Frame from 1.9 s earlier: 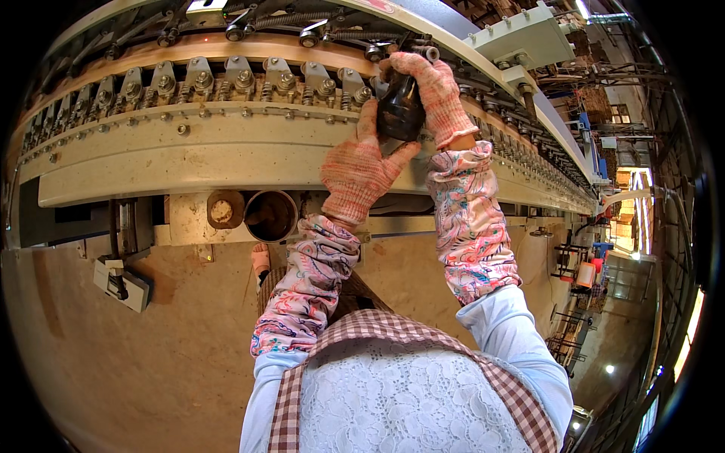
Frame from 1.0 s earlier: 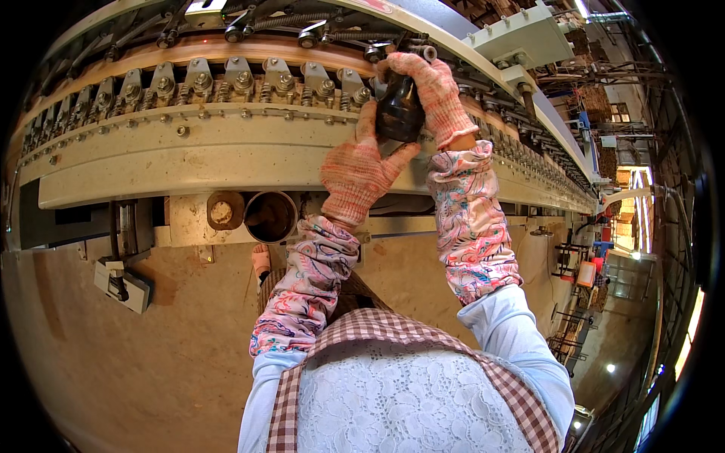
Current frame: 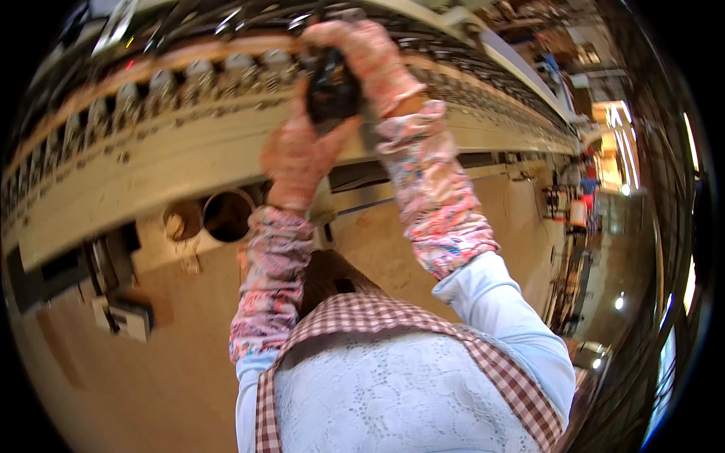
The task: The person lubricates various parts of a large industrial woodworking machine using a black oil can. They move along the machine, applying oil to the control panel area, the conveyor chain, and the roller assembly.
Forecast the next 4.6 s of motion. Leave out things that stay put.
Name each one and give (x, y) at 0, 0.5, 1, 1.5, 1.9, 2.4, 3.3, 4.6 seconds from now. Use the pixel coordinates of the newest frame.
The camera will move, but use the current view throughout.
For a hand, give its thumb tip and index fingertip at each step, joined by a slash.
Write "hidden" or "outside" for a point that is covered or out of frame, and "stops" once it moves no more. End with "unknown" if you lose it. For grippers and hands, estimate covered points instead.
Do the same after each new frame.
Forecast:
black oil can: (332, 86) (324, 88) (338, 88) (406, 105) (392, 101) (381, 83) stops
left hand: (356, 124)/(305, 84) (347, 126)/(300, 84) (353, 128)/(307, 84) (409, 145)/(377, 91) (405, 143)/(372, 97) (398, 122)/(353, 81) (394, 117)/(346, 77) (394, 118)/(346, 80)
right hand: (318, 34)/(305, 39) (303, 39)/(302, 41) (321, 37)/(321, 44) (416, 60)/(399, 54) (395, 59)/(383, 55) (382, 40)/(369, 39) (385, 36)/(374, 44) (380, 38)/(368, 38)

